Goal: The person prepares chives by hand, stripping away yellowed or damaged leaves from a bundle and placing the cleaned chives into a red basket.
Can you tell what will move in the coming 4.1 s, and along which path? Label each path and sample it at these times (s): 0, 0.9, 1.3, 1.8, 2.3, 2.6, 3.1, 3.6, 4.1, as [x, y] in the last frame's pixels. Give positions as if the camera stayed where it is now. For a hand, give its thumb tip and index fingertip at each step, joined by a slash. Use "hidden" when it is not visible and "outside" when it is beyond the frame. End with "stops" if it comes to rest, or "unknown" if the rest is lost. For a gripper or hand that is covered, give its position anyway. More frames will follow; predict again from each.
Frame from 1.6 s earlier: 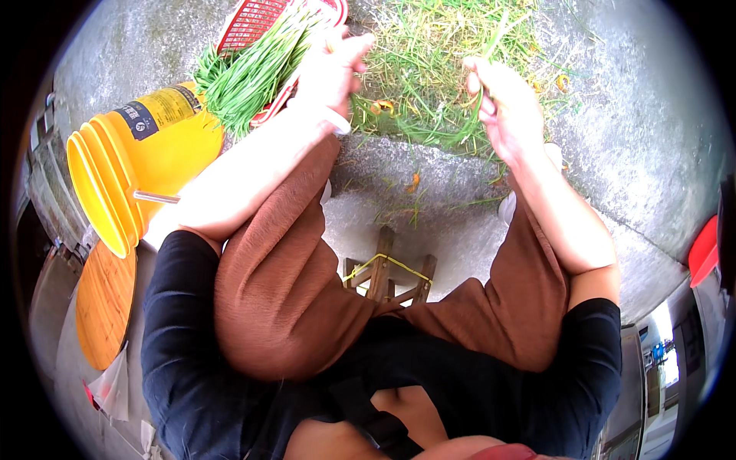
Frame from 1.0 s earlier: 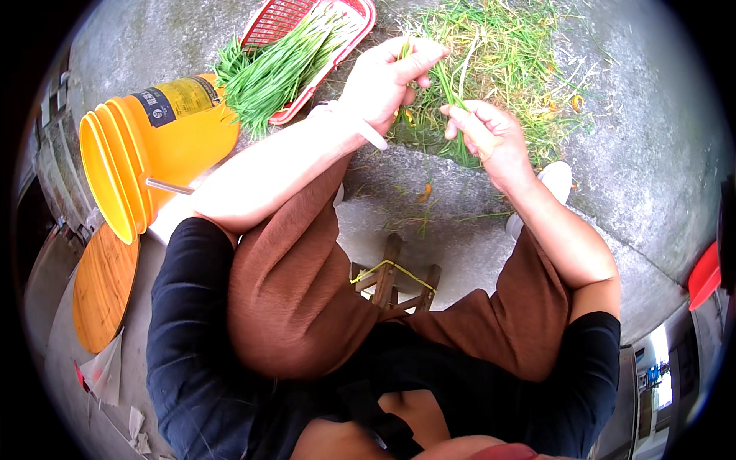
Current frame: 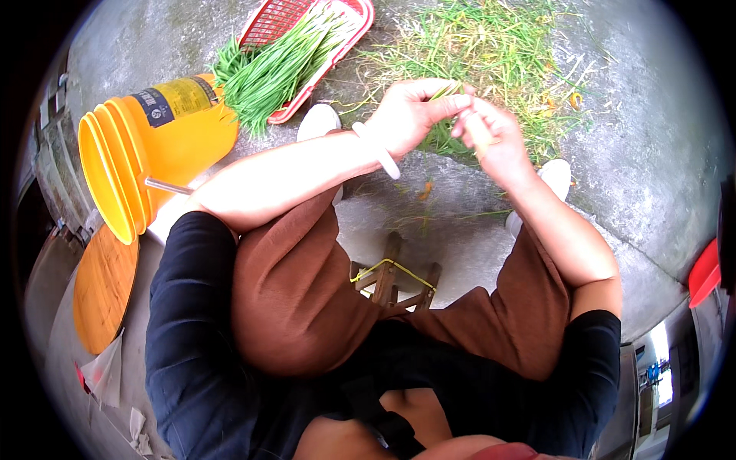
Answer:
bundle of green chives: [444, 97] [375, 36] [399, 43] [476, 81] [389, 48] [400, 85] [399, 90] [394, 104] [422, 116]
chive stalk: hidden [541, 71] [581, 62] [504, 91] hidden hidden hidden hidden hidden
chive stalk: hidden hidden hidden hidden hidden hidden hidden [496, 149] [455, 133]
left hand: [464, 93]/[471, 94] [395, 6]/[415, 16] [432, 45]/[435, 46] [495, 93]/[501, 81] outside/[413, 8] [419, 4]/[423, 27] outside/[422, 14] [430, 27]/[427, 31] [459, 120]/[461, 112]
right hand: [463, 107]/[448, 102] [540, 72]/[544, 75] [602, 85]/[596, 76] [518, 95]/[512, 93] [556, 120]/[565, 123] [540, 120]/[541, 129] [603, 54]/[593, 27] [488, 146]/[500, 153] [453, 143]/[466, 152]

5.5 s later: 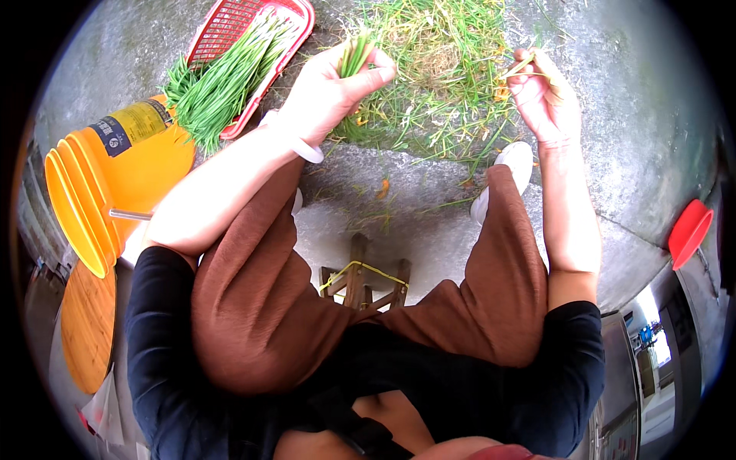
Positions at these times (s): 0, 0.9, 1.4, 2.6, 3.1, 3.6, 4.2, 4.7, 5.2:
bundle of green chives: [353, 63] [393, 107] [332, 43] [340, 52] [329, 55] [328, 71] [315, 105] [309, 107] [336, 96]
chive stalk: [517, 67] [426, 102] hidden hidden hidden hidden hidden hidden hidden
yellowed chive stalk: hidden hidden [497, 66] [484, 63] [406, 129] hidden hidden hidden hidden
long chive stalk: hidden hidden hidden hidden hidden hidden hidden [415, 126] [399, 104]
left hand: [390, 74]/[391, 70] [408, 107]/[434, 89] [358, 26]/[390, 32] [374, 48]/[384, 55] [365, 48]/[376, 54] [367, 31]/[371, 39] [340, 21]/[334, 29] [356, 49]/[349, 54] [375, 69]/[388, 80]
right hand: [543, 57]/[532, 51] [435, 76]/[421, 78] [500, 65]/[497, 63] [511, 95]/[506, 96] [436, 143]/[438, 147] [453, 45]/[463, 18] [424, 100]/[431, 88] [422, 136]/[423, 136] [395, 142]/[398, 144]

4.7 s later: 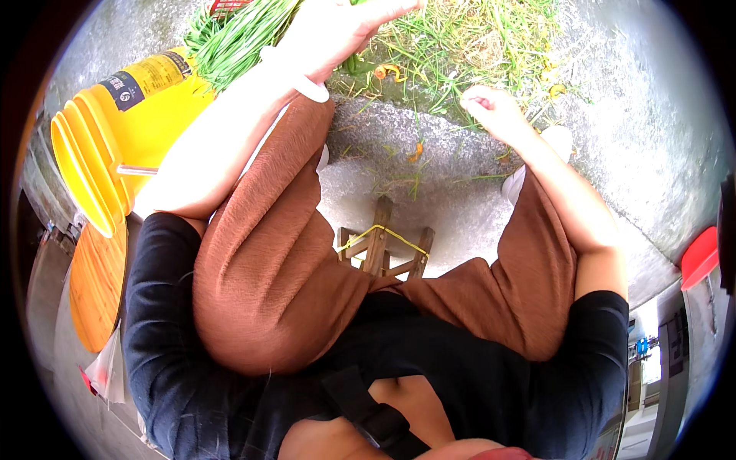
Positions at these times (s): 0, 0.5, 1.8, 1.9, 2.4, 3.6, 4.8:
bundle of green chives: [352, 55] [383, 46] [411, 25] [424, 32] [427, 32] [363, 61] [396, 74]
long chive stalk: [458, 92] [453, 65] [488, 41] [483, 44] [418, 80] [522, 48] [425, 65]
left hand: outside/[403, 3] [431, 24]/[443, 38] [449, 39]/[453, 39] [456, 49]/[461, 46] [456, 51]/[460, 56] [395, 20]/[410, 33] [433, 48]/[457, 43]
right hand: [464, 104]/[464, 103] [445, 105]/[446, 107] [497, 41]/[492, 40] [487, 42]/[481, 45] [507, 44]/[498, 32] [614, 48]/[600, 33] [462, 61]/[449, 58]

